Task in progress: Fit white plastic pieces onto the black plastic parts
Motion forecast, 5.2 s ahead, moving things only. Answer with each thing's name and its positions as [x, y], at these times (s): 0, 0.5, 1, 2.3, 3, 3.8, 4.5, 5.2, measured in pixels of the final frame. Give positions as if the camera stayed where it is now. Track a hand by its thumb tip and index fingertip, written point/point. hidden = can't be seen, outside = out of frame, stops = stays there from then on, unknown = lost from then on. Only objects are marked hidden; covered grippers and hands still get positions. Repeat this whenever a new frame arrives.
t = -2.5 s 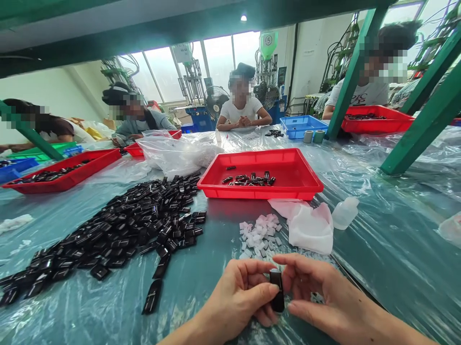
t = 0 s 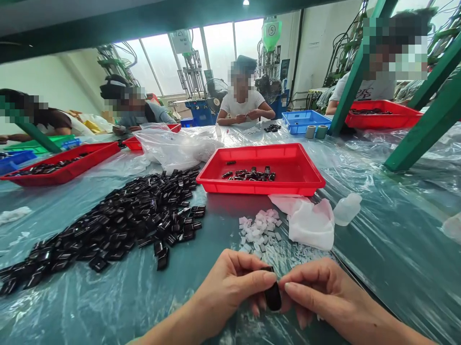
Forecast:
black plastic part: [272, 291] [272, 294] [269, 292] [268, 280] [283, 305] [286, 312] [288, 318] [289, 320]
translucent squeeze bottle: [346, 210] [346, 210] [346, 210] [347, 206] [306, 266] [305, 279] [309, 286] [308, 286]
left hand: [281, 275]/[279, 293] [279, 275]/[277, 291] [276, 272]/[277, 286] [285, 290]/[277, 283] [299, 326]/[289, 318] [303, 333]/[285, 338] [300, 339]/[286, 343] [304, 341]/[277, 342]
right hand: [281, 286]/[279, 310] [283, 285]/[280, 303] [285, 285]/[281, 303] [335, 197]/[338, 192] [315, 254]/[288, 244] [320, 276]/[284, 259] [314, 277]/[284, 266] [315, 282]/[285, 267]

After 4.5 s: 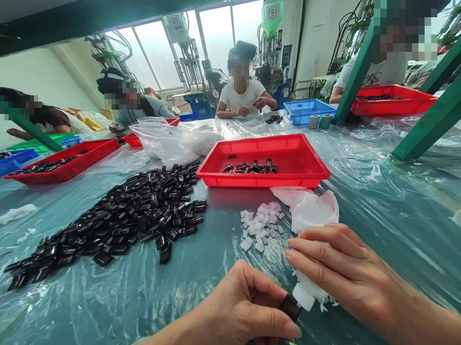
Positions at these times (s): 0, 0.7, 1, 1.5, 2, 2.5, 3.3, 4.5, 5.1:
black plastic part: [290, 309] [292, 310] [293, 311] [293, 313] [292, 312] [292, 310] [281, 291] stops
translucent squeeze bottle: [311, 278] [312, 278] [311, 276] [311, 278] [313, 280] [314, 272] [357, 194] stops
left hand: [302, 331]/[288, 334] [306, 333]/[278, 334] [307, 336]/[276, 336] [306, 341]/[282, 340] [304, 334]/[283, 334] [308, 337]/[299, 328] [301, 315]/[291, 302] [290, 309]/[295, 300] [292, 311]/[295, 304]
right hand: [318, 270]/[286, 259] [318, 276]/[287, 260] [320, 274]/[287, 257] [315, 273]/[289, 258] [319, 272]/[290, 263] [321, 259]/[291, 255] [344, 186]/[340, 185] [288, 240]/[277, 240] [291, 236]/[287, 244]

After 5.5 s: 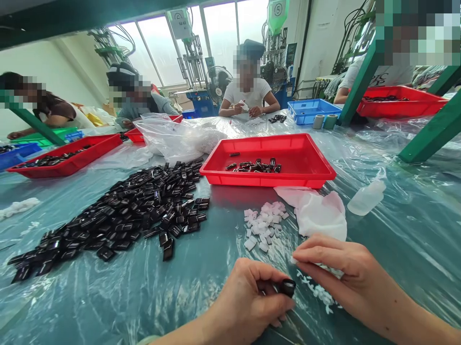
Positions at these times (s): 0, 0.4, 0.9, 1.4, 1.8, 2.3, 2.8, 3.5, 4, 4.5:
black plastic part: [286, 287] [285, 287] [285, 286] [285, 288] [285, 289] [286, 290] [286, 292] [287, 294] stops
small white plastic piece: hidden [288, 275] [286, 275] [286, 278] [285, 279] [286, 280] [287, 281] [287, 283] [291, 292] [291, 292]
left hand: [297, 305]/[295, 298] [297, 303]/[293, 305] [298, 302]/[295, 304] [298, 303]/[295, 308] [297, 305]/[297, 309] [297, 305]/[296, 314] [298, 306]/[298, 312] [297, 310]/[298, 312] [300, 316]/[296, 306] [299, 314]/[297, 306]
right hand: [303, 262]/[295, 269] [295, 276]/[289, 288] [296, 276]/[286, 287] [296, 277]/[285, 293] [295, 281]/[289, 299] [295, 281]/[291, 303] [296, 285]/[296, 308] [299, 289]/[293, 306] [310, 263]/[316, 281] [311, 277]/[311, 294]

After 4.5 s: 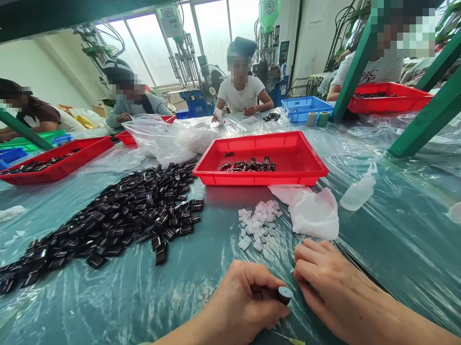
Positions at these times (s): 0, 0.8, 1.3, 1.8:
black plastic part: [283, 296] [279, 276] [283, 286] [285, 296]
small white plastic piece: [285, 291] [282, 267] [288, 280] [291, 293]
left hand: [293, 313]/[290, 306] [292, 286]/[289, 300] [300, 304]/[292, 296] [297, 313]/[297, 314]
right hand: [305, 275]/[305, 292] [296, 265]/[297, 283] [294, 276]/[294, 279] [296, 294]/[305, 299]

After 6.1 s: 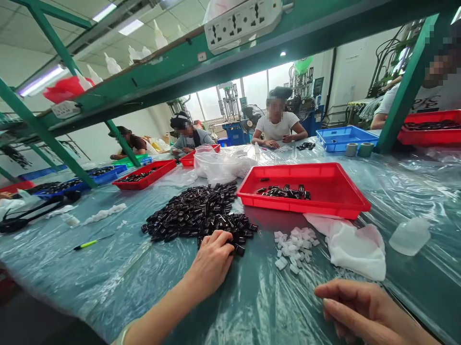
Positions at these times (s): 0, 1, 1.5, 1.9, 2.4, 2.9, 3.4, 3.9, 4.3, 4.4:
black plastic part: hidden [315, 286] [311, 283] [309, 286] [323, 304] [327, 308] [329, 312] [327, 312] [331, 315] [331, 315]
translucent squeeze bottle: [410, 237] [410, 237] [410, 237] [415, 227] [359, 247] [348, 279] [348, 284] [350, 288] [348, 286] [347, 285]
left hand: [232, 253]/[238, 258] [318, 274]/[318, 285] [325, 284]/[314, 286] [327, 297]/[319, 291] [338, 320]/[332, 317] [340, 327]/[327, 328] [340, 330]/[327, 333] [340, 329]/[336, 338] [343, 334]/[328, 340] [343, 334]/[327, 340]
right hand: [321, 297]/[316, 303] [326, 302]/[305, 270] [343, 258]/[336, 251] [401, 214]/[423, 204] [365, 249]/[345, 229] [354, 275]/[325, 260] [359, 283]/[326, 267] [355, 282]/[326, 270] [358, 284]/[325, 271] [358, 284]/[325, 271]

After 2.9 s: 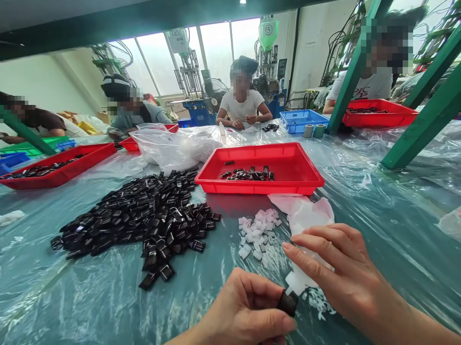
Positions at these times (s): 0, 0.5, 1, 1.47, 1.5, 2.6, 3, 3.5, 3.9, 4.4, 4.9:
black plastic part: [287, 304] [289, 307] [288, 308] [291, 311] [291, 311] [289, 309] [289, 310] [290, 310] [294, 317] [290, 313] [289, 320]
translucent squeeze bottle: [307, 266] [307, 273] [309, 277] [307, 274] [307, 274] [309, 275] [310, 276] [310, 275] [307, 275] [310, 276] [311, 268]
left hand: [300, 324]/[287, 326] [301, 326]/[288, 333] [300, 326]/[296, 334] [303, 331]/[289, 341] [303, 331]/[288, 342] [300, 330]/[296, 335] [303, 332]/[298, 336] [303, 331]/[287, 336] [307, 340]/[294, 344] [304, 336]/[297, 332] [303, 341]/[307, 317]
right hand: [313, 263]/[286, 252] [319, 274]/[287, 260] [315, 274]/[287, 264] [318, 276]/[286, 265] [318, 276]/[286, 264] [315, 272]/[290, 266] [314, 268]/[289, 264] [312, 270]/[289, 266] [310, 272]/[287, 263] [316, 270]/[290, 268] [324, 256]/[291, 253]

